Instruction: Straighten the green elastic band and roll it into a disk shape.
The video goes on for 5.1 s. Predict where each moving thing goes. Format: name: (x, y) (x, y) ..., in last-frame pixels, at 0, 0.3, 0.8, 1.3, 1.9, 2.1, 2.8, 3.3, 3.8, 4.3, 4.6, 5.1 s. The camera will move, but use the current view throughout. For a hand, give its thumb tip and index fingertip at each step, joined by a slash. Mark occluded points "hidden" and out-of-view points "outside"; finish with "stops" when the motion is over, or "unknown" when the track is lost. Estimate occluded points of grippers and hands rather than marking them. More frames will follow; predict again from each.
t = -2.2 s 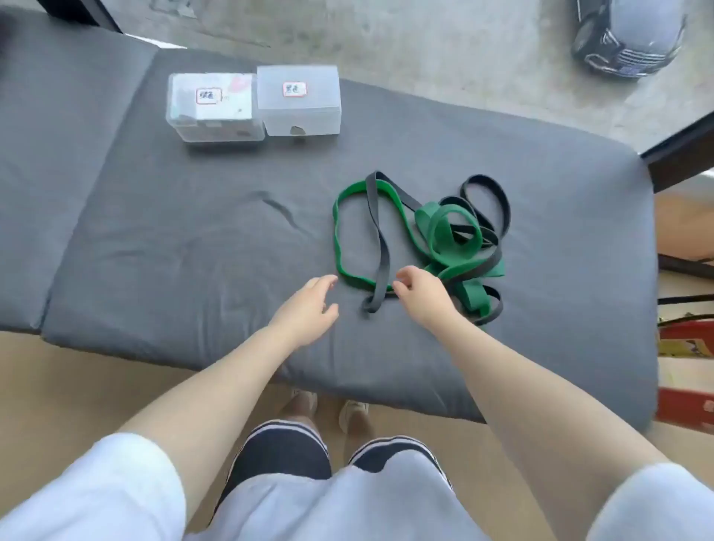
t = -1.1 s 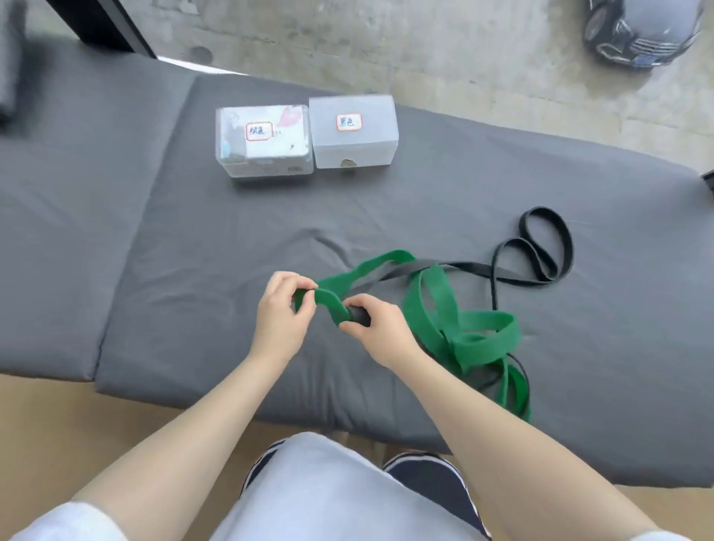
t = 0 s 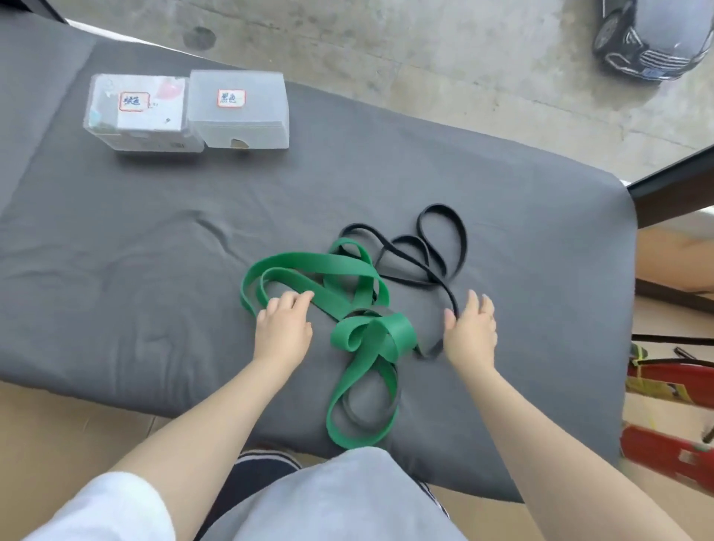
green elastic band: (355, 318) (346, 329) (345, 314) (264, 283) (304, 291) (311, 303) (358, 286) (311, 295) (269, 316) (308, 321) (310, 321) (313, 324)
black elastic band: (418, 262) (415, 264) (411, 266) (385, 266) (402, 277) (410, 269) (408, 308) (401, 292) (398, 283) (405, 288) (410, 287) (413, 287)
left hand: (304, 318)/(307, 288) (341, 285)/(384, 266) (342, 285)/(345, 278) (218, 179)/(215, 166) (337, 325)/(359, 303) (383, 345)/(394, 317) (361, 290)/(361, 279) (292, 279)/(288, 273) (334, 325)/(348, 312) (412, 350)/(431, 329) (441, 350)/(458, 325) (384, 325)/(414, 324)
right hand: (447, 313)/(469, 298) (360, 305)/(369, 294) (360, 358)/(355, 328) (348, 324)/(343, 319) (384, 372)/(378, 355) (410, 374)/(418, 353) (445, 383)/(452, 370) (410, 359)/(407, 360) (409, 304)/(404, 293) (441, 374)/(450, 378) (460, 377)/(460, 370) (480, 387)/(478, 381)

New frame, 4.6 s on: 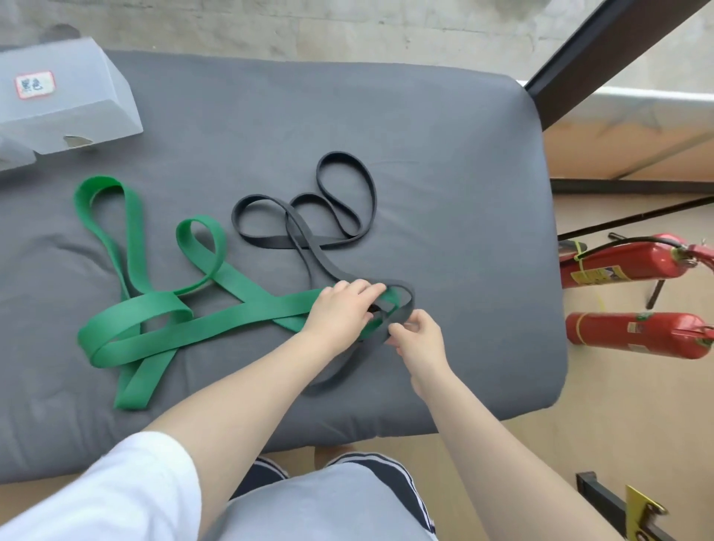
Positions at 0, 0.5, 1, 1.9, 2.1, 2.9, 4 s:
green elastic band: (212, 321) (189, 326) (147, 317) (138, 329) (146, 332) (38, 335) outside
black elastic band: (324, 251) (332, 251) (339, 254) (346, 254) stops
left hand: (368, 307)/(380, 276) (293, 301)/(321, 291) (206, 338)/(235, 326) (103, 321)/(113, 310) (103, 334)/(110, 311) (14, 332)/(9, 287) outside
right hand: (393, 328)/(391, 322) (418, 332)/(418, 325) (350, 333)/(339, 305) (156, 300)/(168, 266) (187, 326)/(185, 306) (18, 333)/(43, 301) outside

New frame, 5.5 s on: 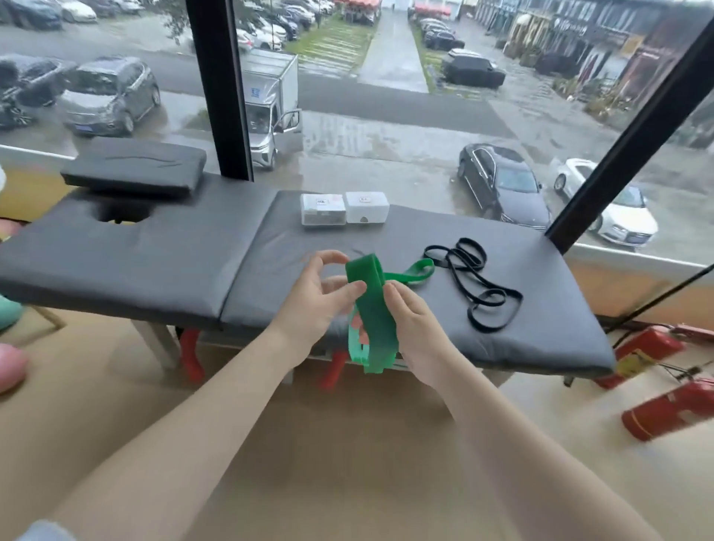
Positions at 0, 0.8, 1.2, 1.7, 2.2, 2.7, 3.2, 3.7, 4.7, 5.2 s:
green elastic band: (374, 307) (372, 306) (362, 266) (370, 262) (354, 265) (362, 283) (361, 273) (362, 259) (363, 236) (367, 265)
left hand: (366, 282)/(355, 263) (356, 322)/(344, 302) (354, 255)/(356, 243) (350, 223)/(352, 217) (341, 256)/(324, 253) (351, 292)/(333, 282) (350, 256)/(343, 254) (361, 234)/(365, 229) (366, 216)/(373, 215) (372, 222)/(380, 216)
right hand: (384, 283)/(360, 298) (370, 318)/(368, 310) (365, 242)/(362, 239) (398, 277)/(393, 272) (386, 281)/(382, 270) (368, 299)/(369, 283) (382, 253)/(386, 260) (374, 231)/(372, 225) (375, 218)/(373, 210) (395, 279)/(403, 291)

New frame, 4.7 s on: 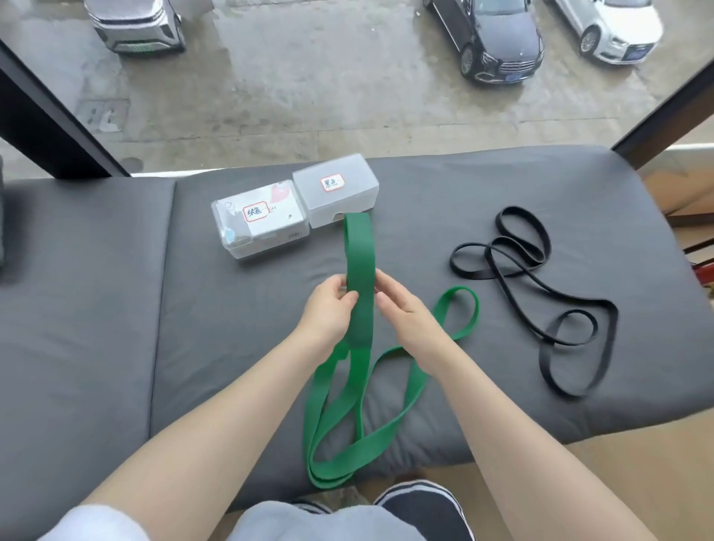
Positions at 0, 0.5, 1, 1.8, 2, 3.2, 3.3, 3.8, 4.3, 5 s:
green elastic band: (359, 351) (371, 348) (438, 234) (486, 160) (473, 200) (382, 364) (380, 365) (378, 359) (380, 350) (405, 290)
left hand: (353, 291)/(367, 283) (364, 274)/(377, 256) (405, 164)/(416, 140) (435, 235)/(449, 217) (411, 289)/(433, 276) (342, 494)/(347, 477) (339, 495)/(348, 475) (338, 456)/(334, 434) (351, 409)/(350, 385) (371, 387)/(352, 359)
right hand: (376, 300)/(364, 274) (416, 335)/(432, 348) (450, 188)/(450, 183) (450, 161)/(450, 181) (448, 225)/(440, 233) (351, 498)/(349, 482) (350, 496)/(347, 480) (338, 511)/(328, 487) (325, 506)/(331, 477) (370, 335)/(378, 334)

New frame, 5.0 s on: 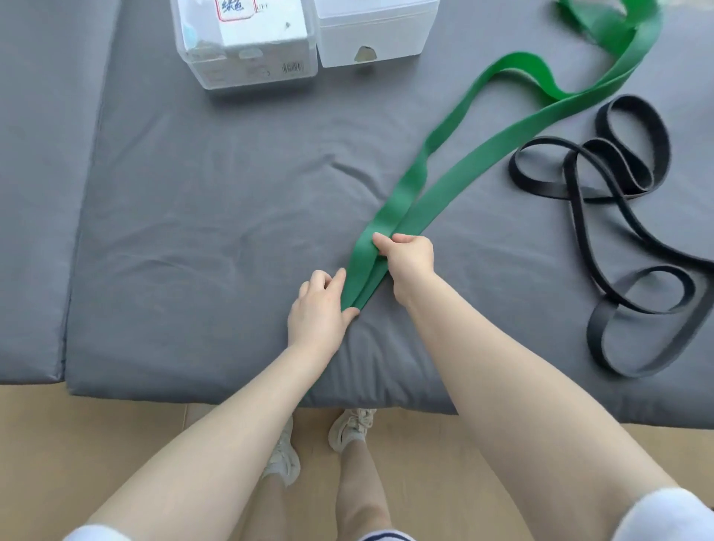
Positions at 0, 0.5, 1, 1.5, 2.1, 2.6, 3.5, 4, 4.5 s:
green elastic band: (435, 184) (454, 190) (446, 199) (420, 222) (372, 282) (368, 292) stops
left hand: (356, 303)/(340, 263) (365, 311)/(350, 275) (351, 305)/(352, 298) (313, 344)/(339, 310) (290, 378)/(312, 355) (279, 405)/(280, 407) (298, 383)/(296, 375) (272, 415)/(293, 394) (292, 388)/(303, 370)
right hand: (370, 236)/(382, 240) (420, 225)/(425, 227) (413, 229)/(426, 232) (327, 376)/(327, 360) (279, 417)/(294, 412) (294, 407)/(297, 408) (317, 396)/(310, 393) (309, 400)/(312, 397) (301, 400)/(314, 387)

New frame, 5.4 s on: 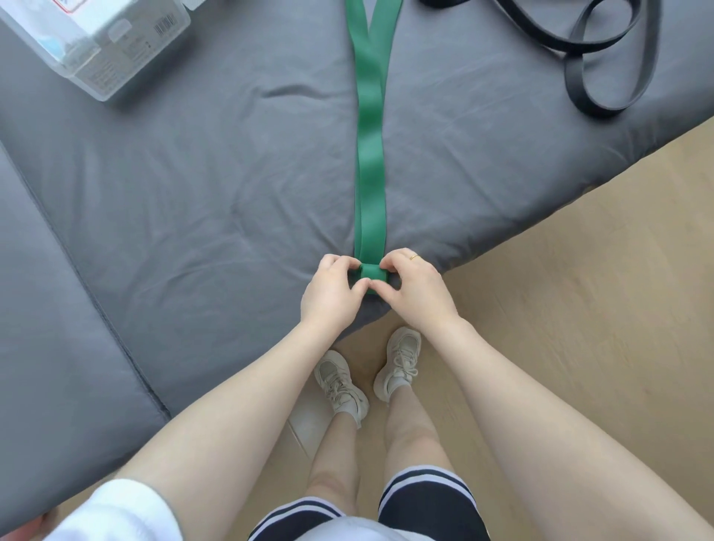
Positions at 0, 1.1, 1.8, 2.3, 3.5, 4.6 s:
green elastic band: (371, 156) (368, 134) (372, 125) (374, 104) (376, 34) (383, 10)
left hand: (367, 276)/(359, 264) (358, 253)/(355, 244) (358, 238)/(370, 223) (361, 206)/(354, 204) (374, 145)/(365, 133) (380, 123)/(366, 99)
right hand: (372, 278)/(384, 266) (375, 276)/(372, 240) (368, 228)/(371, 230) (375, 234)/(380, 207) (377, 165)/(374, 139) (377, 87)/(379, 97)

